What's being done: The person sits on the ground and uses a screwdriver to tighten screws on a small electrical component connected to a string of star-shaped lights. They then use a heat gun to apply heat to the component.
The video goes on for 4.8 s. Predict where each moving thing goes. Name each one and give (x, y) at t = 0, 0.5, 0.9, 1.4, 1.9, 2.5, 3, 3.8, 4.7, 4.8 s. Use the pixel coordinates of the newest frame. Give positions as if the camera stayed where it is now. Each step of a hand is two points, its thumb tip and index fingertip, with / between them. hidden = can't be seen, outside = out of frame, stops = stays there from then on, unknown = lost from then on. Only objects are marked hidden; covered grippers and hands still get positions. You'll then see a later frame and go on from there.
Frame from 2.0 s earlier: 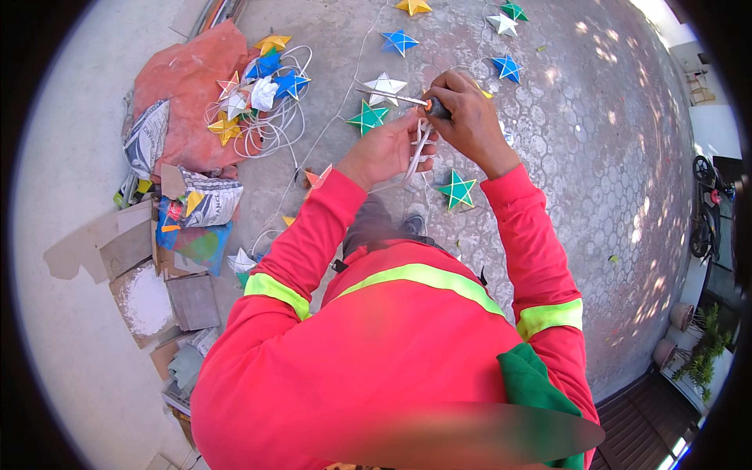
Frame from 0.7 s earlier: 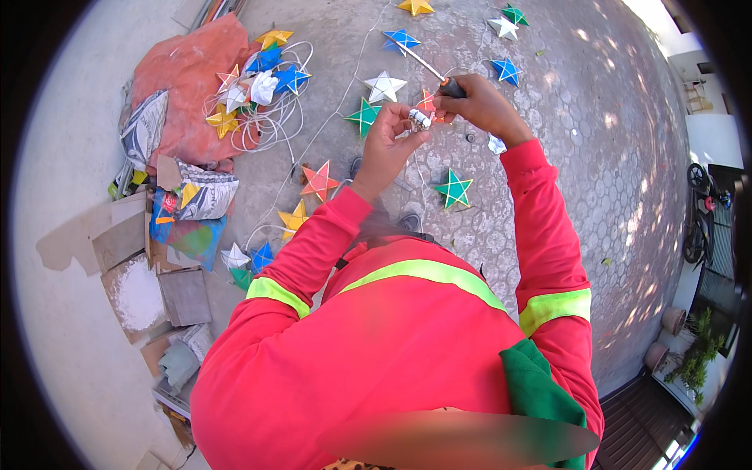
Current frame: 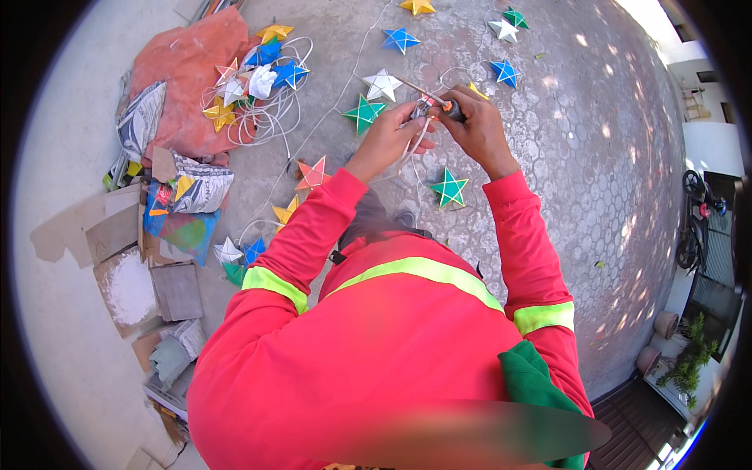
black and orange screwdriver: (444, 105) (448, 104) (452, 102) (453, 99) (453, 93) (457, 95) (470, 96) (462, 86) (474, 104) (477, 104)
small white electrical plug with cord: (422, 108) (422, 114) (425, 108) (430, 106) (431, 107) (432, 105) (437, 105) (431, 99) (436, 112) (436, 112)
left hand: (425, 121)/(434, 111) (428, 121)/(434, 116) (432, 115)/(437, 111) (435, 112)/(440, 111) (434, 114)/(439, 112) (437, 113)/(439, 103) (439, 115)/(445, 105) (432, 110)/(440, 102) (439, 122)/(442, 117) (439, 122)/(442, 117)
right hand: (435, 112)/(442, 105) (436, 110)/(440, 109) (445, 110)/(440, 109) (449, 103)/(445, 108) (440, 114)/(447, 107) (445, 109)/(450, 102) (453, 113)/(453, 122) (449, 121)/(447, 115) (454, 119)/(450, 120) (454, 122)/(451, 121)

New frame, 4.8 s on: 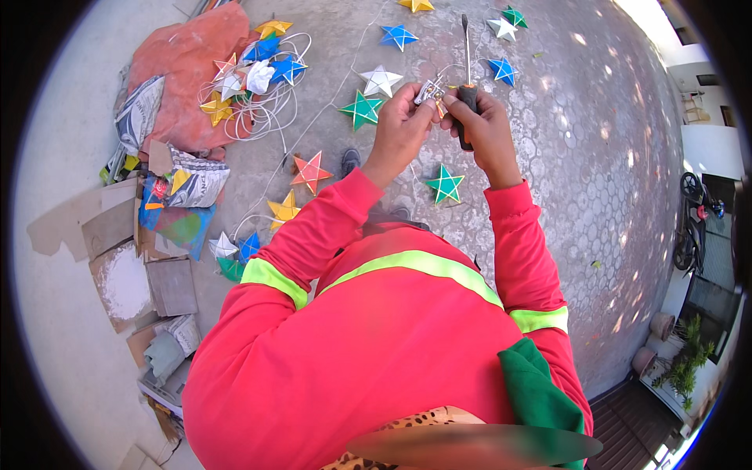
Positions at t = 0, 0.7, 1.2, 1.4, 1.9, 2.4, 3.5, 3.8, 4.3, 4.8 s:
black and orange screwdriver: (469, 85) (446, 102) (441, 102) (458, 85) (472, 85) (442, 104) (454, 96) (464, 83) (467, 92) (432, 120)
left hand: (432, 101)/(435, 97) (431, 91)/(431, 90) (431, 93)/(431, 93) (431, 91)/(432, 88) (435, 92)/(437, 89) (434, 89)/(435, 90) (420, 82)/(424, 89) (427, 86)/(432, 93) (424, 99)/(430, 103) (424, 98)/(432, 103)

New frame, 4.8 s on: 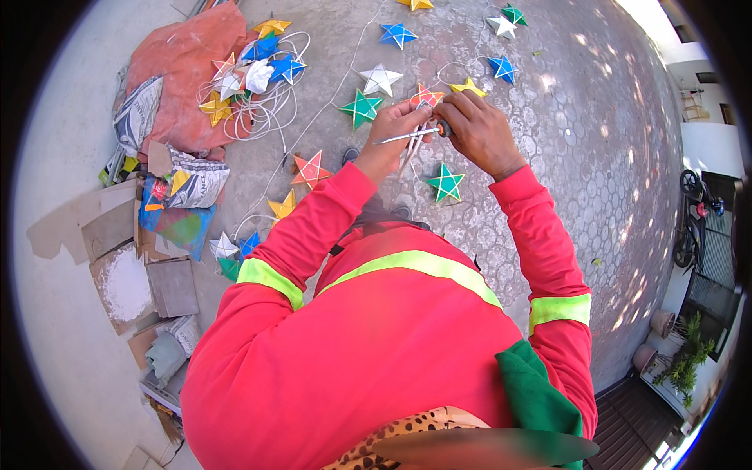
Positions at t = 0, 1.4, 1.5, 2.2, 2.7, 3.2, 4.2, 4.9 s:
black and orange screwdriver: (436, 129) (440, 121) (437, 120) (432, 126) (436, 129) (446, 93) (453, 99) (447, 102)
small white electrical plug with cord: (425, 108) (425, 100) (425, 100) (425, 108) (428, 111) (422, 96) (431, 97) (434, 85)
left hand: (427, 106)/(435, 111) (426, 98)/(431, 104) (427, 97)/(433, 105) (428, 101)/(430, 112) (430, 107)/(433, 117) (430, 99)/(429, 101) (438, 98)/(444, 96) (440, 91)/(444, 89)
right hand: (445, 123)/(441, 111) (448, 116)/(442, 101) (447, 116)/(442, 101) (445, 119)/(441, 108) (447, 119)/(446, 112) (437, 104)/(440, 101) (451, 101)/(450, 93) (452, 100)/(449, 86)

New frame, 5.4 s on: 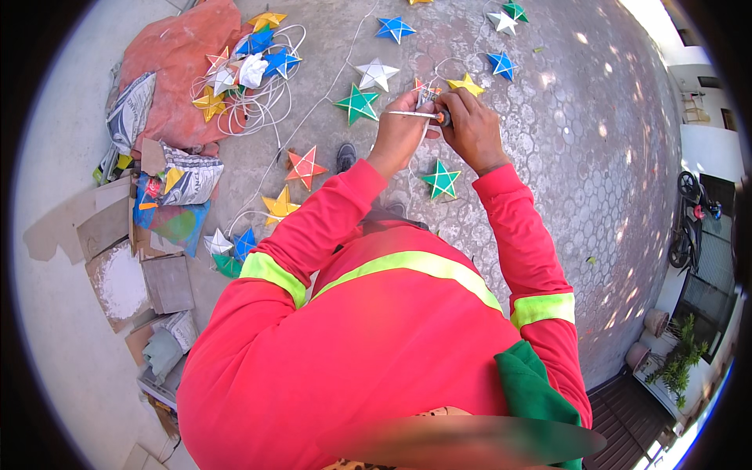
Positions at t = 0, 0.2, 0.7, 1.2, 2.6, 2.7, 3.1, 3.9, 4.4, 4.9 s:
black and orange screwdriver: (436, 116) (443, 103) (454, 113) (434, 119) (453, 108) (440, 111) (441, 126) (487, 103) (475, 152) (438, 157)
small white electrical plug with cord: (425, 98) (422, 99) (420, 107) (423, 107) (419, 113) (418, 113) (424, 116) (436, 108) (412, 89) (409, 83)
left hand: (432, 103)/(436, 97) (430, 105)/(428, 93) (421, 113)/(423, 100) (425, 112)/(430, 110) (422, 120)/(421, 109) (422, 121)/(423, 114) (428, 127)/(431, 122) (435, 116)/(449, 106) (418, 95)/(425, 86) (412, 90)/(418, 73)
right hand: (443, 114)/(443, 102) (436, 111)/(439, 105) (434, 118)/(429, 119) (439, 124)/(437, 110) (433, 121)/(433, 117) (434, 121)/(436, 114) (446, 125)/(443, 114) (456, 107)/(454, 102) (471, 168)/(471, 143) (454, 159)/(432, 151)

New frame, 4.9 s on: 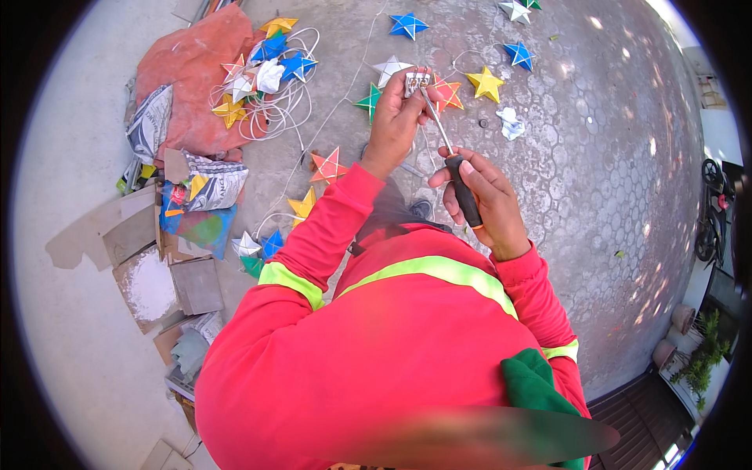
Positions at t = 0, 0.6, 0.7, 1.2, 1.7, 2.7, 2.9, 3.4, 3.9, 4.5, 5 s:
black and orange screwdriver: (452, 157) (466, 139) (466, 139) (469, 135) (466, 131) (476, 119) (478, 122) (478, 117) (476, 113) (477, 117) (471, 113)
right hand: (469, 159)/(446, 151) (478, 167)/(475, 128) (479, 167)/(476, 128) (480, 162)/(478, 122) (482, 159)/(472, 121) (490, 140)/(501, 123) (498, 140)/(499, 121) (493, 137)/(500, 122) (490, 142)/(499, 120) (492, 149)/(496, 126) (488, 144)/(493, 112)

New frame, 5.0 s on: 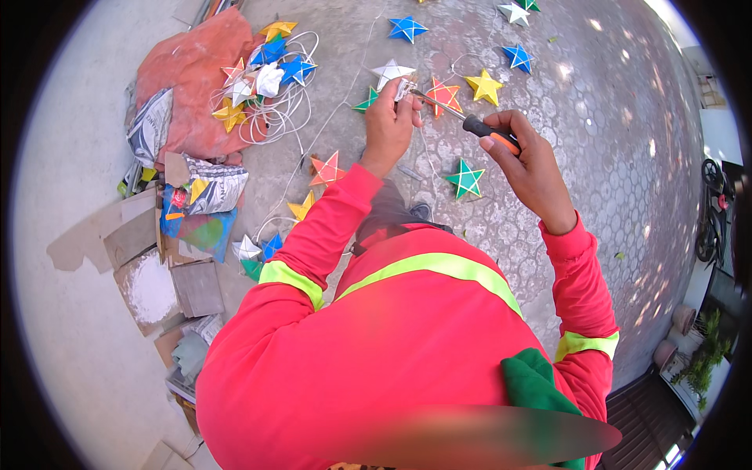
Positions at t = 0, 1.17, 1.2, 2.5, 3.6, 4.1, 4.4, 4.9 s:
small white electrical plug with cord: (404, 89) (399, 90) (399, 90) (392, 78) (396, 74) (401, 84) stops
left hand: (410, 96)/(410, 80) (403, 98)/(406, 85) (404, 98)/(407, 86) (396, 86)/(399, 73) (401, 83)/(404, 69) (407, 90)/(414, 81) stops
right hand: (483, 150)/(487, 119) (483, 151)/(485, 131) (484, 150)/(484, 131) (475, 136)/(473, 113) (474, 140)/(468, 110) (476, 144)/(474, 113) (479, 150)/(469, 122) (477, 150)/(469, 127)

